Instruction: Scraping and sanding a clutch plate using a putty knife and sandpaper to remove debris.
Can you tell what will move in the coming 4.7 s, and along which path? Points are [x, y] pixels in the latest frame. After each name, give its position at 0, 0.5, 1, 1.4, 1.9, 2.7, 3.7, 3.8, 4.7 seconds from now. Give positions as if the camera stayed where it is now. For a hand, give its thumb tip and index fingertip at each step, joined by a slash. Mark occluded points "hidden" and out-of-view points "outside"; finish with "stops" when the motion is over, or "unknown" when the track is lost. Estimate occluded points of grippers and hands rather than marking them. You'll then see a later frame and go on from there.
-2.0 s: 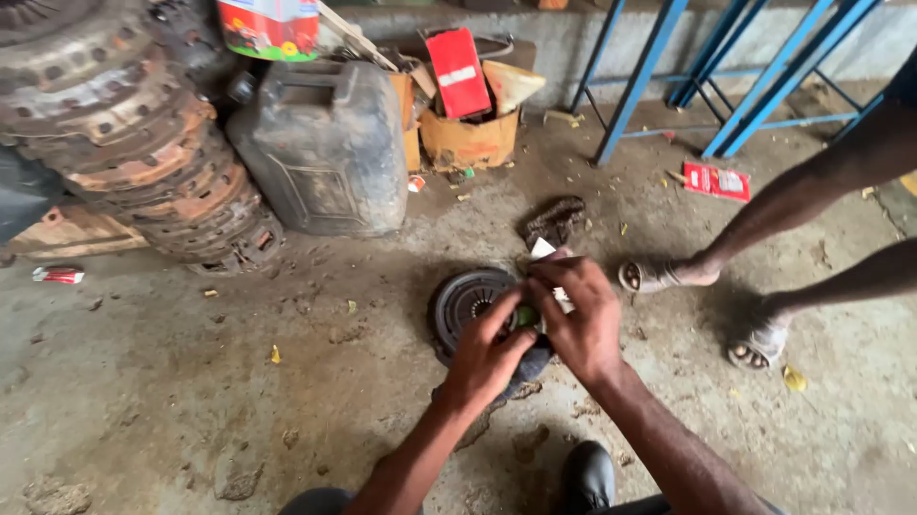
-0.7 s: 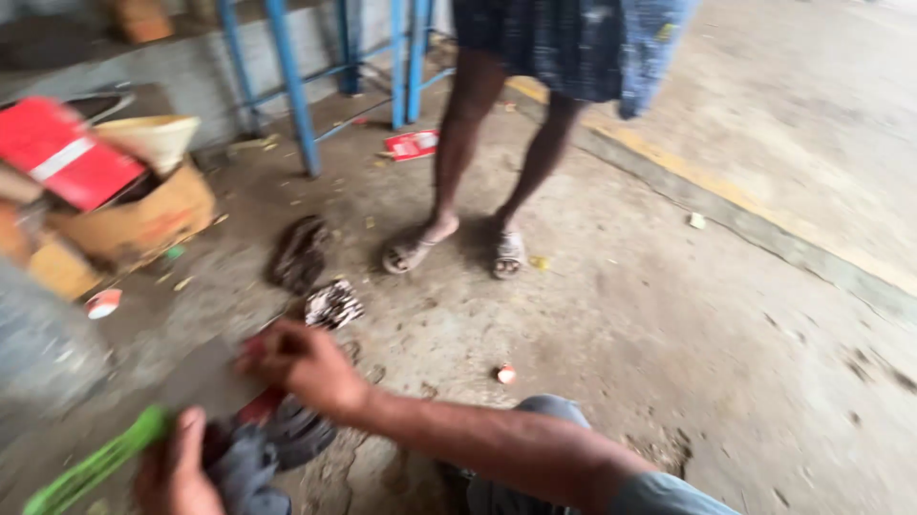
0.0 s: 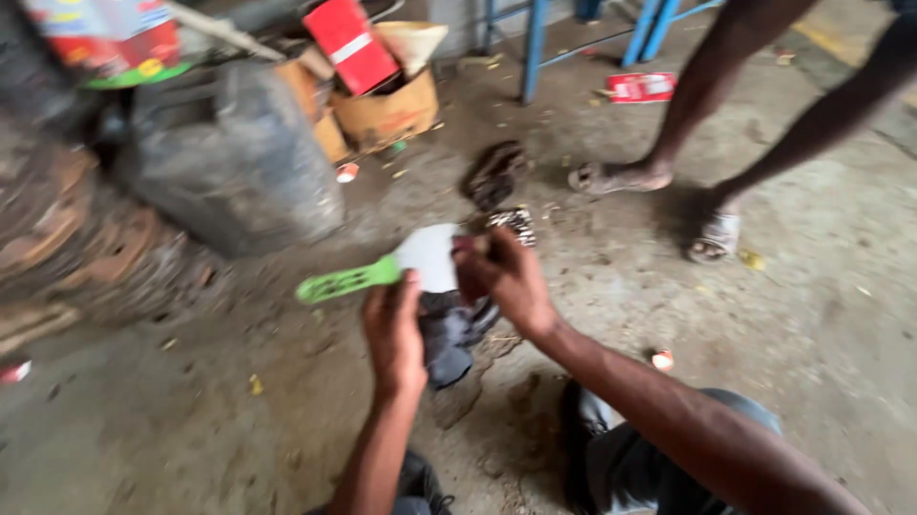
putty knife with green handle: [390, 269] [400, 261] [415, 264] [430, 263] [398, 286] [384, 291] [382, 279] [397, 279] [408, 279]
dark red sandpaper piece: [468, 267] [479, 250] [487, 250] [521, 212] [483, 272] [465, 268] [466, 270] [476, 265] [536, 199]
dark blue-grey rag: [446, 340] [454, 332] [456, 342] [460, 348] [460, 339] [454, 357] [457, 341] [470, 343] [475, 346]
left hand: [412, 277]/[417, 281] [423, 271]/[428, 269] [432, 276]/[440, 270] [446, 275]/[452, 280] [441, 272]/[443, 258] [434, 286]/[427, 274] [434, 267]/[443, 251] [437, 272]/[445, 255] [457, 277]/[464, 266]
right hand: [463, 255]/[464, 251] [480, 240]/[482, 238] [484, 233]/[488, 233] [518, 203]/[520, 196] [474, 257]/[475, 247] [457, 258]/[453, 250] [466, 258]/[465, 251] [464, 260]/[472, 252] [538, 181]/[533, 173]

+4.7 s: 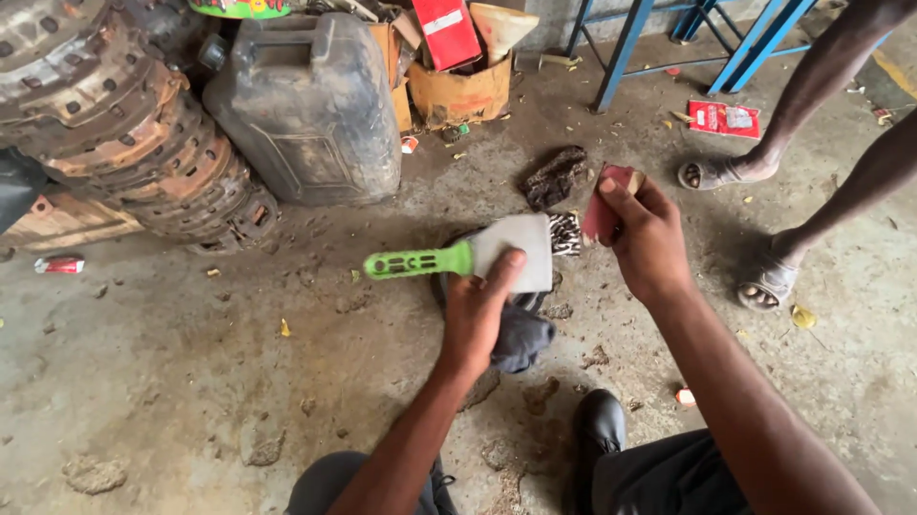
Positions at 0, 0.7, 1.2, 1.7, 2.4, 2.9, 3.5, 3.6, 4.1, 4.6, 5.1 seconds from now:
putty knife with green handle: [467, 257] [456, 271] [465, 279] [484, 292] [480, 290] [449, 274] [453, 267] [458, 269] [454, 271] [465, 272] [461, 266]
dark red sandpaper piece: [608, 205] [531, 259] [542, 245] [540, 236] [540, 235] [497, 236] [517, 230] [527, 220] [517, 231] [526, 222] [527, 223]
dark blue-grey rag: [520, 336] [511, 320] [519, 325] [530, 335] [531, 343] [506, 330] [508, 329] [511, 329] [509, 327] [514, 338] [507, 337]
left hand: [517, 264]/[523, 256] [504, 259]/[508, 249] [510, 262]/[509, 253] [523, 281]/[523, 286] [524, 287]/[523, 278] [482, 258]/[491, 251] [488, 255]/[503, 287] [493, 257]/[497, 300] [499, 264]/[504, 265] [515, 276]/[516, 262] [505, 268]/[506, 259]
right hand: [615, 186]/[609, 177] [534, 248]/[537, 251] [547, 240]/[548, 237] [542, 244]/[552, 243] [542, 235]/[552, 234] [511, 275]/[510, 233] [536, 255]/[521, 218] [540, 248]/[535, 225] [527, 256]/[530, 243] [538, 249]/[542, 246] [538, 248]/[536, 246]

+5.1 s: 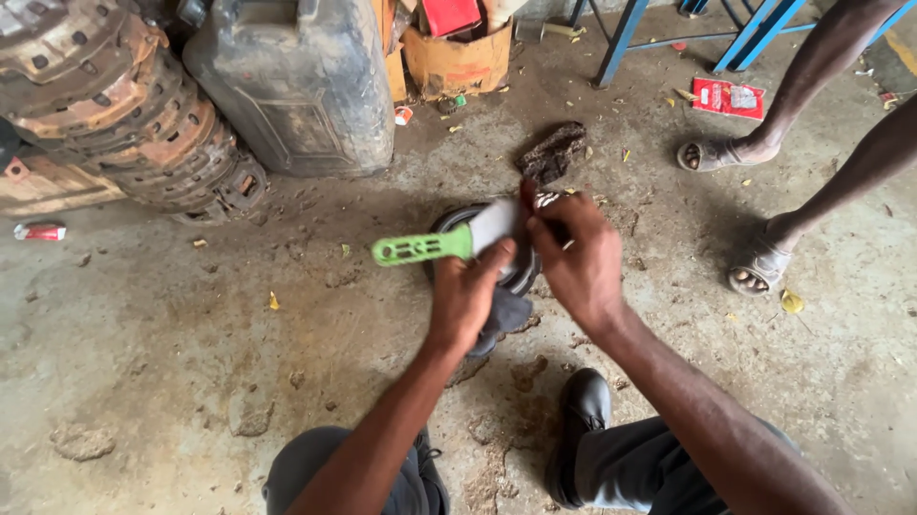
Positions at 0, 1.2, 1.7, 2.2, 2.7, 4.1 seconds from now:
putty knife with green handle: [458, 240] [436, 218] [412, 226] [416, 218] [420, 209] [430, 201]
dark red sandpaper piece: [529, 197] [516, 198] [494, 234] hidden hidden [496, 239]
dark blue-grey rag: [504, 315] [485, 295] hidden hidden hidden [478, 297]
left hand: [504, 244]/[505, 234] [485, 223]/[485, 218] [441, 247]/[438, 236] unknown
right hand: [539, 224]/[538, 222] [546, 227]/[529, 198] [511, 262]/[491, 242] [498, 247]/[498, 239] [496, 257]/[486, 246] [511, 258]/[489, 242]

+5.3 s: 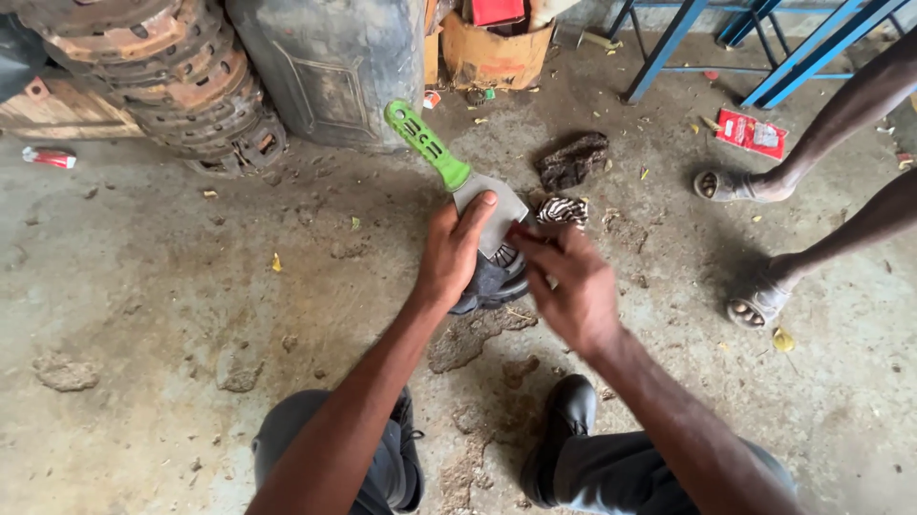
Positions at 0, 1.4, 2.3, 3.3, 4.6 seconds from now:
dark red sandpaper piece: [517, 233] [507, 231] [505, 231] [498, 234] [491, 247]
left hand: [490, 194]/[500, 210] [476, 193]/[490, 176] [480, 195]/[492, 186] [470, 187]/[477, 204] [473, 196]/[479, 205]
right hand: [537, 248]/[521, 233] [524, 250]/[504, 239] [524, 253]/[504, 237] [515, 252]/[496, 234] [510, 266]/[492, 243]

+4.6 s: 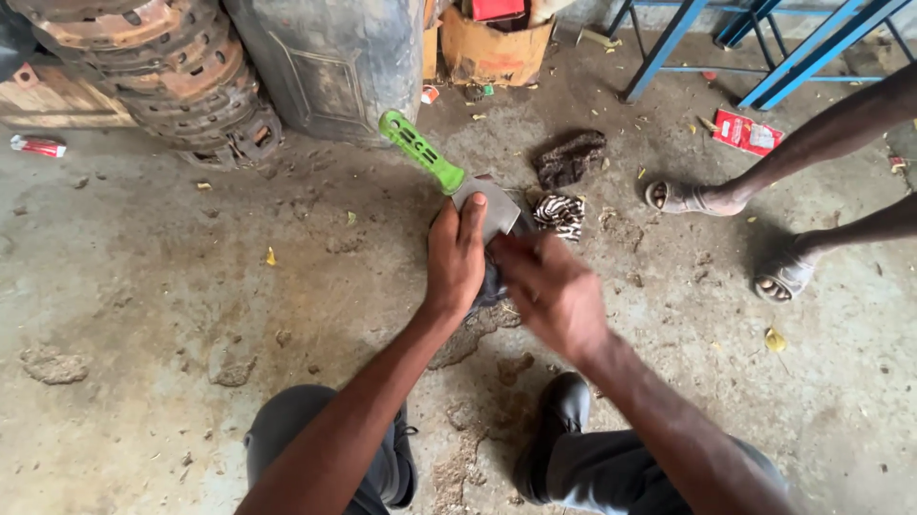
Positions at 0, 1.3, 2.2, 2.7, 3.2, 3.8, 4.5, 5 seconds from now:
putty knife with green handle: [454, 182] [469, 182] [468, 184] [464, 177] [479, 168] [450, 169] [444, 177] [452, 182]
dark red sandpaper piece: [497, 246] [508, 228] [513, 225] [524, 217] [540, 209] [560, 199] [514, 232] [512, 237]
dark blue-grey rag: [490, 283] [496, 283] [499, 282] [488, 283] [509, 272] [503, 272] [501, 281] [507, 281]
left hand: [480, 194]/[484, 203] [489, 196]/[493, 203] [489, 198]/[494, 207] [485, 192]/[496, 198] [503, 188]/[521, 173] [491, 191]/[498, 202] [484, 197]/[487, 220] [495, 201]/[493, 212]
right hand: [516, 266]/[498, 241] [514, 253]/[500, 233] [529, 244]/[512, 229] [535, 236]/[522, 217] [550, 230]/[543, 220] [585, 211]/[572, 195] [529, 257]/[511, 235] [534, 259]/[517, 242]

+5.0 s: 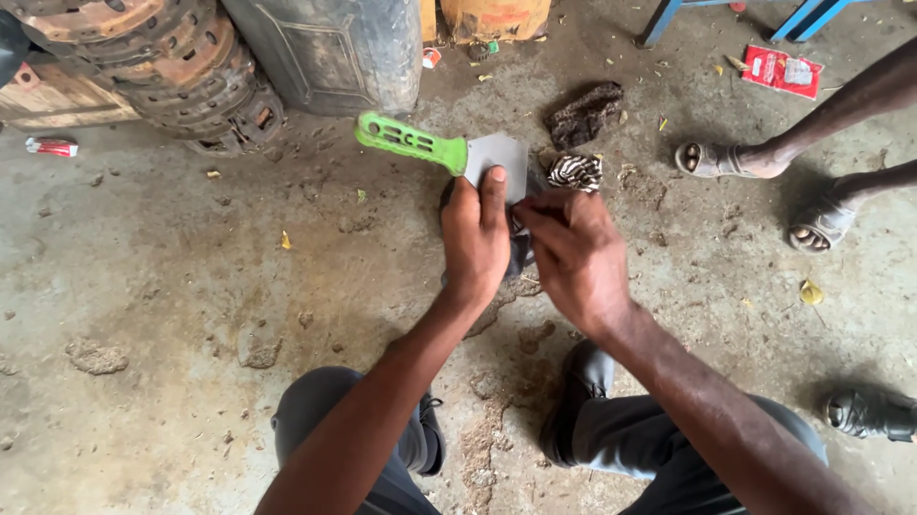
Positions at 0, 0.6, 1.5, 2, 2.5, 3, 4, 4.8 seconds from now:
putty knife with green handle: [454, 156] [462, 155] [479, 151] [495, 159] [494, 159] [474, 151] [456, 159] [444, 150]
dark red sandpaper piece: [520, 209] [521, 216] [525, 213] [524, 213] [527, 214] [530, 209] [604, 175] [534, 178]
dark blue-grey rag: [517, 255] [517, 259] [494, 276] [489, 286] [497, 279] [493, 275] [486, 274] [499, 251]
left hand: [500, 173]/[500, 184] [500, 176]/[508, 189] [506, 177]/[519, 182] [519, 184]/[530, 199] [520, 184]/[530, 198] [506, 173]/[515, 182] [489, 169]/[498, 179] [489, 161]/[505, 168]
right hand: [544, 230]/[526, 214] [546, 226]/[530, 216] [546, 236]/[525, 223] [548, 237]/[527, 225] [548, 236]/[529, 224] [549, 223]/[531, 214] [624, 166]/[615, 155] [540, 203]/[531, 172]

